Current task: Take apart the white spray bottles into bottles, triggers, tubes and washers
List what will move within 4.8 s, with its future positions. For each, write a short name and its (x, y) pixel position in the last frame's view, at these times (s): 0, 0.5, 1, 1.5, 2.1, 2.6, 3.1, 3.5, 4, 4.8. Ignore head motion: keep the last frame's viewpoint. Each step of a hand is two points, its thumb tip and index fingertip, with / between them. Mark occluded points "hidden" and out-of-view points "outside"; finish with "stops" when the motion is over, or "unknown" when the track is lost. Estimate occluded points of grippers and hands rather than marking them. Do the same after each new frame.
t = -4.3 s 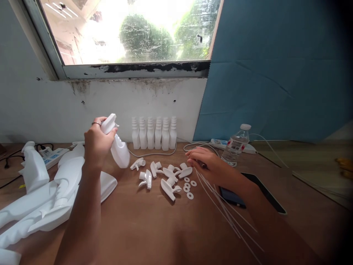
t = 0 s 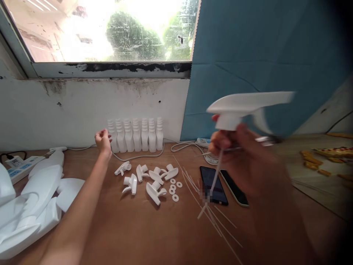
white spray trigger head: (245, 108) (156, 149) (150, 153) (116, 139) (124, 144) (144, 154) (148, 155) (151, 157) (151, 157) (144, 153)
thin plastic dip tube: (214, 183) (171, 229) (164, 224) (180, 216) (190, 218) (190, 218) hidden hidden hidden hidden
small clear-handled screwdriver: (256, 142) (170, 160) (170, 170) (181, 160) (203, 146) (185, 176) (187, 183) (189, 185) (186, 186) (175, 190)
left hand: (107, 127)/(108, 128) (163, 153)/(157, 146) (165, 158)/(153, 159) (130, 132)/(124, 140) (132, 141)/(126, 144) (152, 152)/(148, 152) (157, 153)/(152, 152) (159, 156)/(155, 153) (160, 156)/(154, 152) (152, 152)/(148, 149)
right hand: (234, 125)/(221, 125) (158, 163)/(162, 173) (152, 167)/(158, 179) (163, 155)/(177, 170) (190, 140)/(188, 144) (172, 173)/(173, 168) (173, 179)/(174, 182) (175, 181)/(176, 187) (171, 181)/(174, 189) (162, 186)/(164, 194)

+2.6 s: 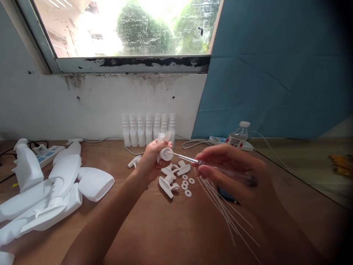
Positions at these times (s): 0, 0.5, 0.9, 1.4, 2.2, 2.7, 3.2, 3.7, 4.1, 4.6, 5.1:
white spray trigger head: (165, 147) (169, 148) (171, 150) (172, 150) (166, 146) (162, 145) (162, 145) (162, 150) (162, 150) (159, 145) (159, 156)
white ring washer: hidden hidden hidden hidden (165, 155) (161, 153) (163, 152) (163, 152) (165, 153) (185, 144) hidden
small clear-handled screwdriver: (215, 169) (216, 176) (218, 179) (214, 179) (201, 183) (208, 174) (200, 185) (191, 197) (190, 195) (210, 185) (215, 173)
left hand: (174, 145)/(168, 146) (178, 147)/(172, 146) (180, 149)/(175, 147) (181, 150)/(174, 146) (173, 146)/(167, 142) (171, 143)/(167, 141) (170, 140)/(165, 140) (167, 144)/(164, 143) (167, 145)/(164, 144) (167, 138)/(161, 139) (157, 164)/(156, 163)
right hand: (200, 165)/(201, 161) (199, 172)/(200, 174) (201, 173)/(203, 179) (197, 173)/(201, 181) (187, 178)/(190, 186) (196, 169)/(201, 179) unknown

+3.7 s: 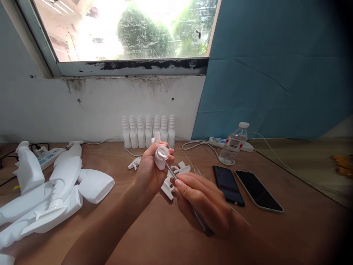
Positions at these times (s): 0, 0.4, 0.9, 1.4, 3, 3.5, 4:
white spray trigger head: (160, 151) (160, 152) (158, 146) (158, 158) (153, 171) stops
white ring washer: (162, 153) (164, 154) (184, 145) hidden (180, 201) stops
wide white spray bottle: (7, 259) (7, 259) (7, 259) (7, 259) (7, 259) (70, 248) (154, 233)
small clear-handled screwdriver: (189, 197) (188, 196) (208, 186) (213, 174) (222, 172) (217, 170) (212, 189)
left hand: (166, 146)/(163, 144) (166, 146)/(163, 145) (166, 140)/(160, 141) (156, 165)/(156, 164) unknown
right hand: (181, 194)/(172, 189) (181, 188)/(173, 185) (196, 176)/(193, 180) (201, 163)/(211, 174) (205, 160)/(211, 169) (201, 161)/(208, 171) (187, 193)/(181, 183)

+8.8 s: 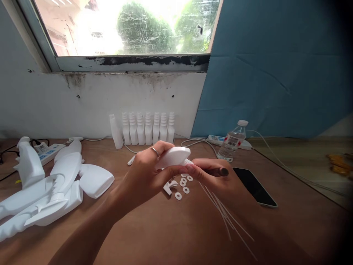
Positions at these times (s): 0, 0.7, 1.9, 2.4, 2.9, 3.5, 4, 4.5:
white spray trigger head: (173, 156) (144, 140) (162, 154) (164, 157) (158, 158) (160, 157) (160, 151) (153, 164)
thin plastic dip tube: (191, 163) (209, 200) stops
white ring washer: hidden hidden hidden (166, 158) (161, 161) (163, 156) (168, 150) (186, 158)
small clear-handled screwdriver: (214, 171) (229, 150) (213, 174) (212, 181) (204, 164) (188, 158) (194, 156) (215, 155)
left hand: (186, 169)/(178, 155) (146, 128)/(147, 134) (168, 145)/(161, 150) (168, 144)/(160, 150) (167, 148)/(158, 152) (169, 147)/(160, 154) (165, 141)/(160, 147) (161, 168)/(157, 166)
right hand: (183, 164)/(203, 186) (213, 137)/(208, 138) (194, 177)/(191, 173) (197, 177)/(192, 176) (198, 165)/(195, 164) (184, 152)/(184, 157) (190, 149)/(189, 155) (206, 149)/(212, 155)

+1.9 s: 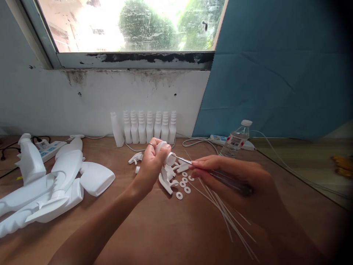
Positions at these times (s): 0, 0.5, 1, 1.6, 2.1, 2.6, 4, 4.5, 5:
white spray trigger head: (165, 154) (166, 156) (161, 157) (162, 156) (163, 150) (155, 163) (140, 192) stops
white ring washer: hidden (168, 158) (163, 160) (165, 155) (169, 149) (188, 158) (185, 207) stops
white spray bottle with ribbed neck: (67, 168) (67, 168) (67, 168) (67, 168) (67, 168) (67, 168) hidden (93, 115) hidden
white spray trigger head: (51, 205) (51, 205) (51, 205) (51, 205) (51, 205) (51, 205) hidden (136, 158) (177, 155)
small clear-handled screwdriver: (218, 175) (216, 182) (208, 164) (191, 157) (197, 155) (219, 155) (223, 159) (216, 160) (201, 156)
left hand: (170, 144)/(163, 150) (170, 144)/(162, 150) (169, 147)/(161, 151) (171, 146)/(162, 153) (167, 140)/(161, 146) (163, 167)/(159, 165) unknown
right hand: (197, 178)/(195, 174) (201, 178)/(196, 177) (202, 165)/(199, 164) (187, 152)/(186, 157) (193, 149)/(191, 154) (209, 148)/(215, 155) (208, 148)/(213, 160) (200, 150)/(205, 160) (189, 146)/(181, 158)

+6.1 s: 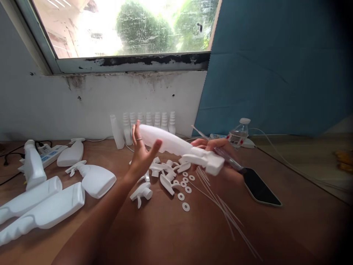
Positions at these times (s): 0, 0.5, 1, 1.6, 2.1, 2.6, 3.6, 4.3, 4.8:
white spray bottle with ribbed neck: (164, 142) (178, 146) (183, 167) (128, 138) (115, 141) (107, 143) stops
white spray trigger head: (207, 161) (237, 140) (234, 124) (315, 99) (209, 134) (209, 134) (162, 152) (165, 159) (161, 162)
thin plastic dip tube: hidden hidden hidden (244, 154) (222, 175) (222, 183) hidden hidden hidden
small clear-handled screwdriver: (220, 151) (228, 134) (213, 131) (282, 112) (219, 143) (224, 140) (208, 154) (202, 174) (203, 169)
left hand: (161, 141)/(139, 120) (161, 156)/(176, 138) (178, 174)/(185, 156) (127, 139)/(126, 129) unknown
right hand: (205, 160)/(212, 152) (225, 155)/(230, 148) (223, 133)/(216, 131) (322, 103)/(290, 108) (213, 136)/(209, 140) (209, 135)/(209, 138) (197, 147)/(189, 148) (190, 172)/(183, 170) (196, 168)/(193, 169)

